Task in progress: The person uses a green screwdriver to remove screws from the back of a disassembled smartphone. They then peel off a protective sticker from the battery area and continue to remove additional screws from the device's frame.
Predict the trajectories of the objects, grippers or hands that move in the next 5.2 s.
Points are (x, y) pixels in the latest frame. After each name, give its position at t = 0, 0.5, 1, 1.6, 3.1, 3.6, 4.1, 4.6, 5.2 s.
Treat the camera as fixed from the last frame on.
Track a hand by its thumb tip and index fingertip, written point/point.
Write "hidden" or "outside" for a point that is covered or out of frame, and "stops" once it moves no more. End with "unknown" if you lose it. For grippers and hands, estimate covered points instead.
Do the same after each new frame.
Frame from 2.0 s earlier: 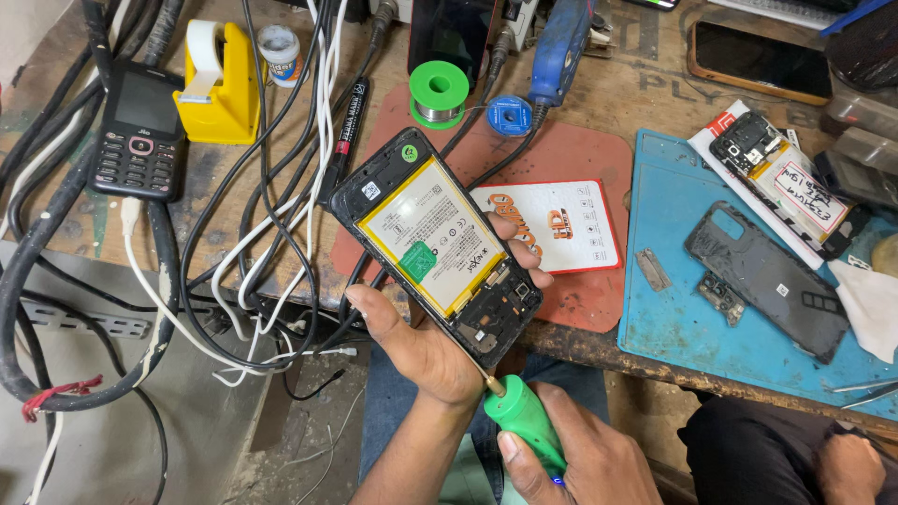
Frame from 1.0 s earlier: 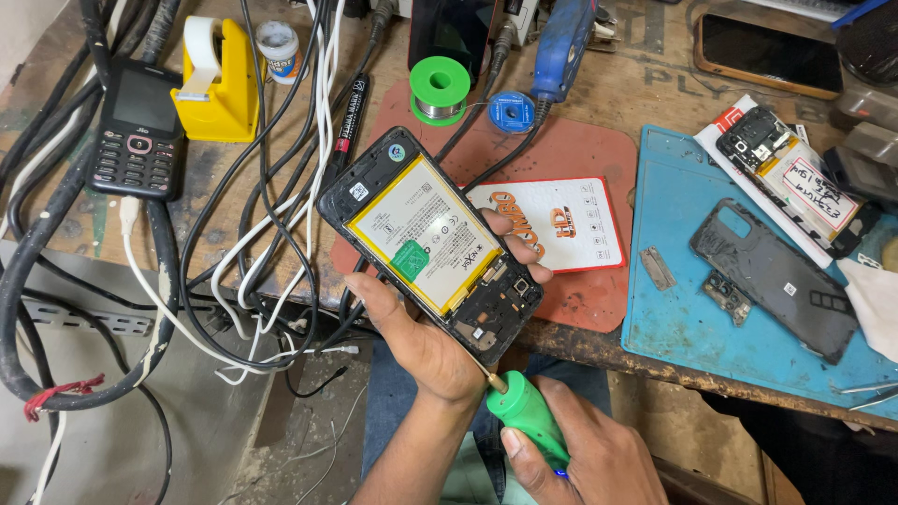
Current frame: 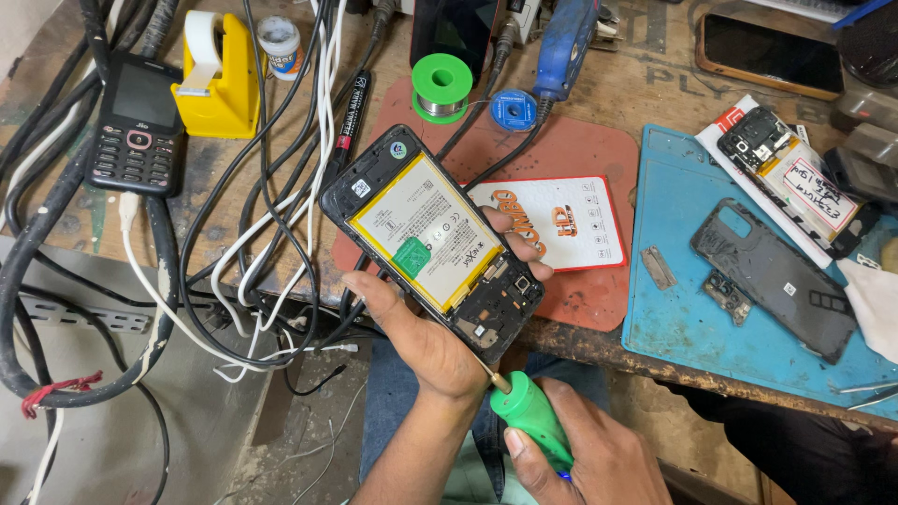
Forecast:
green electric screwdriver tool: (526, 412) (529, 417) (529, 419) (522, 416) (523, 408) (544, 442) (538, 436) (539, 439) (541, 444)
left hand: (338, 284)/(444, 195) (336, 282)/(465, 195) (327, 292)/(480, 200) (330, 294)/(478, 207) (346, 301)/(477, 208) (328, 294)/(484, 215) (335, 297)/(464, 207) (324, 290)/(475, 207) (322, 303)/(447, 200)
right hand: (520, 434)/(530, 378) (518, 439)/(533, 383) (518, 440)/(532, 382) (510, 439)/(528, 382) (511, 430)/(527, 366) (526, 451)/(545, 395) (526, 454)/(540, 395) (523, 455)/(542, 397) (527, 455)/(545, 400)

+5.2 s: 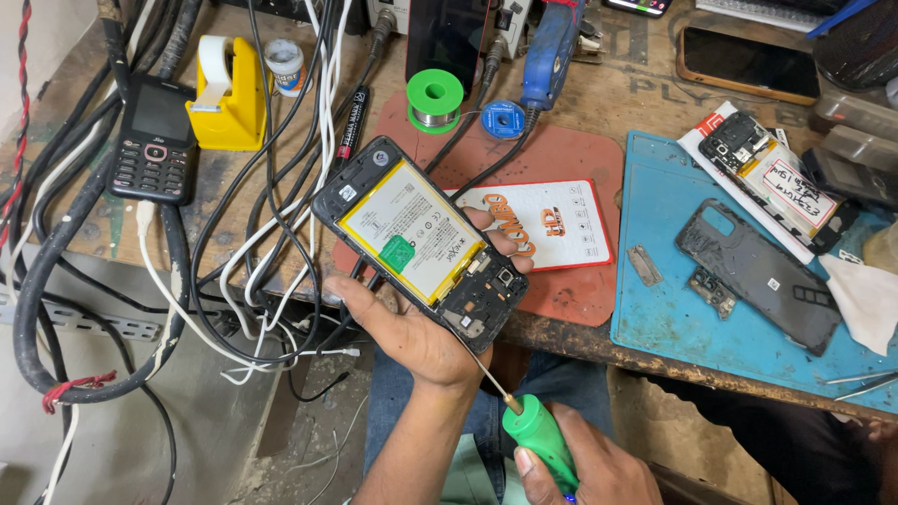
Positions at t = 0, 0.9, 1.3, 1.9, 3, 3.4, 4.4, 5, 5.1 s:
opened black smartphone with yellow-edged battery and green sticker: (420, 247) (420, 245) (424, 245) (426, 244) (423, 237) (430, 239) (433, 249) (442, 249) (443, 248)
green electric screwdriver tool: (537, 436) (539, 438) (538, 436) (542, 440) (540, 451) (537, 445) (524, 420) (523, 409) (524, 405)
left hand: (323, 295)/(439, 197) (326, 300)/(430, 191) (326, 295)/(451, 203) (318, 290)/(468, 216) (314, 288)/(454, 199) (319, 292)/(464, 200) (326, 308)/(468, 210) (338, 316)/(475, 210) (337, 318)/(477, 219)
right hand: (523, 447)/(540, 394) (533, 452)/(541, 397) (530, 450)/(536, 392) (534, 454)/(542, 397) (532, 465)/(546, 412) (529, 462)/(537, 404) (511, 441)/(526, 387) (509, 432)/(525, 375) (509, 428)/(529, 367)

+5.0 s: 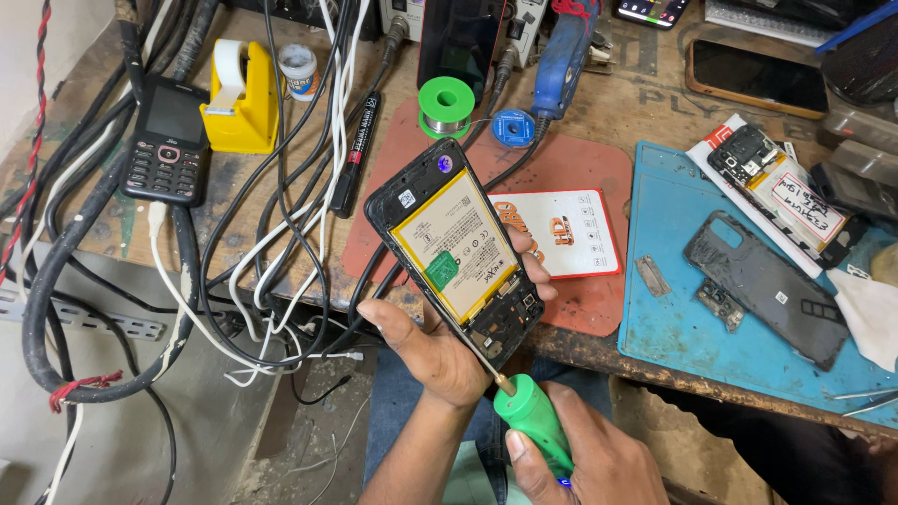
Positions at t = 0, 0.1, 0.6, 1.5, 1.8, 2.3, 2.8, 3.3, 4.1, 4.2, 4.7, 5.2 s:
opened black smartphone with yellow-edged battery and green sticker: (455, 254) (456, 253) (499, 258) (528, 294) (497, 249) (490, 260) (488, 260) (487, 266) stops
green electric screwdriver tool: (530, 415) (531, 412) (569, 418) (647, 432) (588, 438) (564, 401) (573, 409) (569, 406) (561, 402) (560, 401) (580, 409) (572, 413)
left hand: (351, 318)/(488, 216) (351, 320)/(490, 224) (383, 277)/(541, 240) (512, 310)/(579, 249) (424, 232)/(497, 173) (342, 265)/(449, 188) (347, 245)/(456, 190) (355, 245)/(466, 198) (363, 243)/(466, 204) (363, 244)/(465, 206) (362, 245)/(458, 205) (356, 253)/(453, 209)
right hand: (517, 437)/(532, 381) (516, 434)/(537, 373) (553, 434)/(564, 373) (654, 460)/(640, 387) (583, 451)/(582, 392) (547, 421)/(571, 363) (558, 428)/(578, 366) (552, 427)/(567, 360) (546, 426)/(559, 353) (545, 426)/(558, 353) (567, 437)/(583, 363) (556, 439)/(572, 357)

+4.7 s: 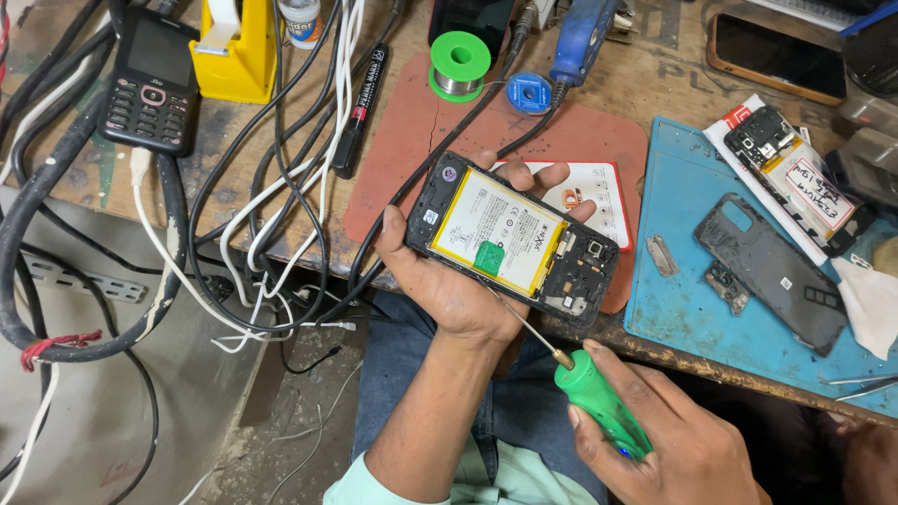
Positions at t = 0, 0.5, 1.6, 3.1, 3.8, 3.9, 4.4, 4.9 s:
green electric screwdriver tool: (595, 391) (585, 395) (593, 391) (596, 391) (585, 383) (584, 382) (586, 376) (580, 370)
left hand: (383, 209)/(492, 172) (379, 216)/(487, 175) (390, 211)/(496, 165) (396, 217)/(482, 160) stops
right hand: (579, 418)/(601, 346) (566, 420)/(588, 339) (577, 416)/(598, 344) (576, 416)/(597, 350) (569, 406)/(588, 334) (570, 408)/(588, 334) (571, 400)/(585, 327) (563, 396)/(578, 318)

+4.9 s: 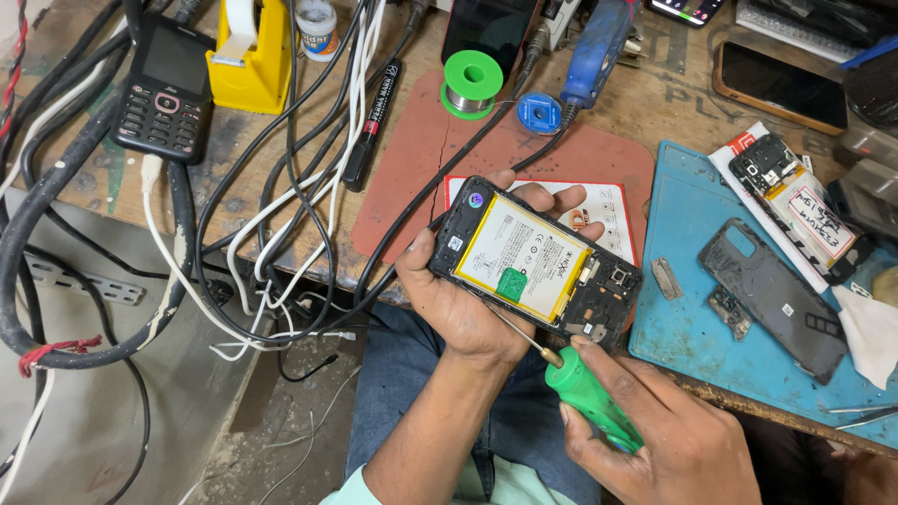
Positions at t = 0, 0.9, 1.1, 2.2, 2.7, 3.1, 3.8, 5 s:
opened black smartphone with yellow-edged battery and green sticker: (536, 262) (534, 267) (533, 266) (539, 268) (540, 271) (545, 275) (544, 276) (550, 281)
green electric screwdriver tool: (585, 389) (575, 385) (583, 392) (577, 380) (580, 372) (603, 353) (609, 347) (602, 373)
left hand: (414, 229)/(513, 190) (424, 229)/(510, 195) (425, 229)/(511, 190) (418, 222)/(525, 186) (424, 228)/(524, 187) (433, 217)/(545, 195) (433, 217)/(543, 198) (445, 222)/(555, 196)
right hand: (567, 414)/(585, 337) (564, 419)/(579, 343) (569, 419)/(585, 342) (563, 405)/(577, 330) (563, 393)/(586, 324) (583, 377)/(612, 304) (596, 378)/(622, 297) (583, 398)/(608, 327)

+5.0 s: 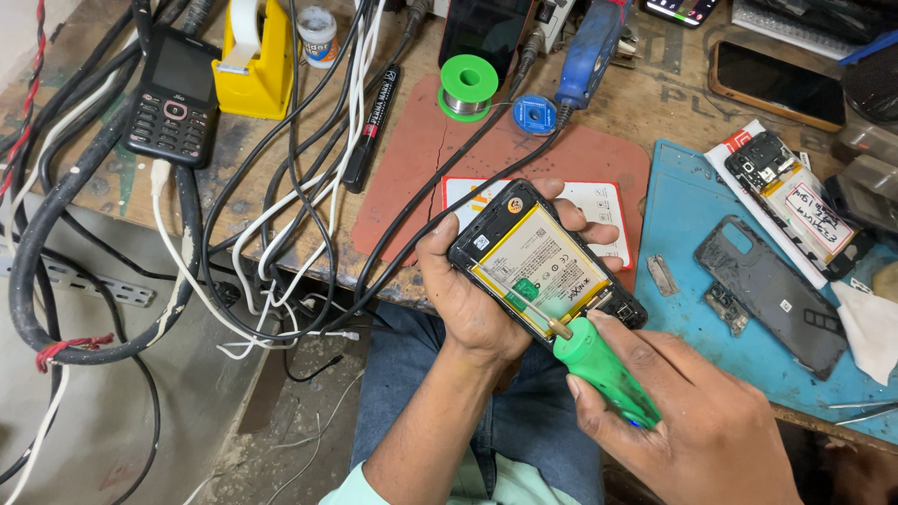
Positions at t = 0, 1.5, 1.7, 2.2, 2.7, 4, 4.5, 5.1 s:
opened black smartphone with yellow-edged battery and green sticker: (546, 272) (549, 282) (552, 281) (557, 285) (558, 285) (558, 254) (563, 187) (534, 166)
green electric screwdriver tool: (599, 363) (617, 355) (594, 374) (603, 376) (606, 371) (645, 356) (678, 293) (574, 372)
left hand: (442, 216)/(550, 188) (525, 255)/(559, 178) (526, 258)/(562, 176) (541, 267)/(575, 189) (540, 266)/(572, 190) (437, 237)/(485, 161) (421, 168)/(528, 130) (408, 180)/(488, 115)
right hand: (581, 389)/(604, 318) (602, 384)/(626, 311) (578, 409)/(593, 331) (586, 399)/(609, 330) (593, 394)/(614, 330) (674, 370)/(650, 313) (685, 305)/(684, 253) (558, 394)/(562, 324)

